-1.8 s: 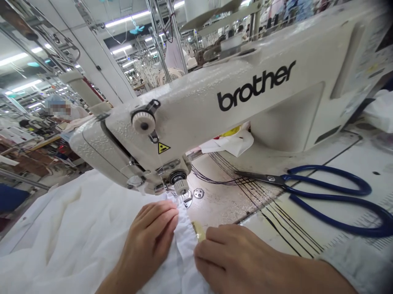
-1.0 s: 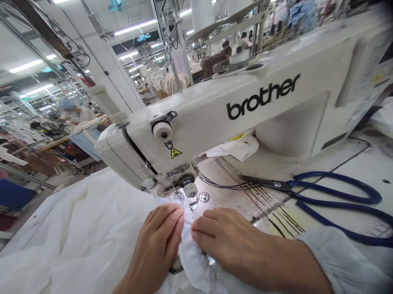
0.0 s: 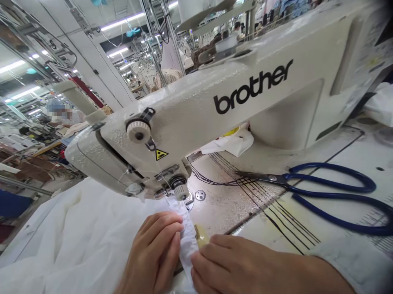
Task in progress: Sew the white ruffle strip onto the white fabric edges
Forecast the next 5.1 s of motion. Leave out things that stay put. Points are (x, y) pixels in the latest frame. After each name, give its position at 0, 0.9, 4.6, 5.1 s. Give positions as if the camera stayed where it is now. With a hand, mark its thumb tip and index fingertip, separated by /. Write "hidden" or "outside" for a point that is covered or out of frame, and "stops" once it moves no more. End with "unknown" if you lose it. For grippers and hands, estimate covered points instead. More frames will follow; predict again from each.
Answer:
white fabric garment panel: (83, 241) (75, 236) (111, 233) (111, 233)
left hand: (173, 236)/(186, 230) (170, 219)/(183, 212) unknown
right hand: (207, 285)/(202, 281) (205, 252)/(197, 251) unknown

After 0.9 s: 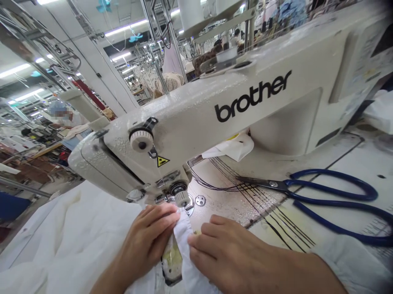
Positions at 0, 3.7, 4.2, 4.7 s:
white fabric garment panel: (74, 241) (110, 237) stops
white ruffle strip: (187, 249) hidden hidden outside

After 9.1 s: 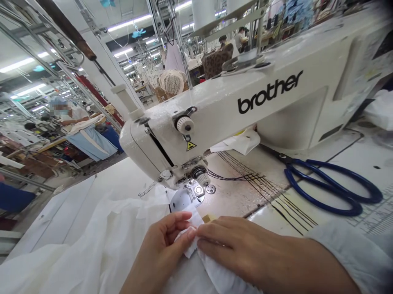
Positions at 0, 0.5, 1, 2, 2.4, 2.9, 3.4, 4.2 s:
white fabric garment panel: (104, 249) (112, 238) (113, 232) (119, 228) (121, 229) (123, 227) (121, 226) (123, 229)
white ruffle strip: (215, 270) (204, 240) (199, 229) (196, 229) (198, 233) (195, 227) (192, 224) (198, 230)
left hand: (194, 224)/(191, 216) (181, 206)/(187, 200) (187, 210)/(182, 213) (190, 203)/(188, 206) (187, 203)/(186, 205) (179, 194)/(184, 204) (177, 193)/(179, 202) (176, 190)/(180, 200)
right hand: (214, 251)/(201, 251) (216, 243)/(205, 242) (213, 240)/(207, 247) (214, 229)/(203, 231) (212, 229)/(208, 234) (195, 242)/(200, 217) (194, 239)/(201, 216) (195, 250)/(200, 219)

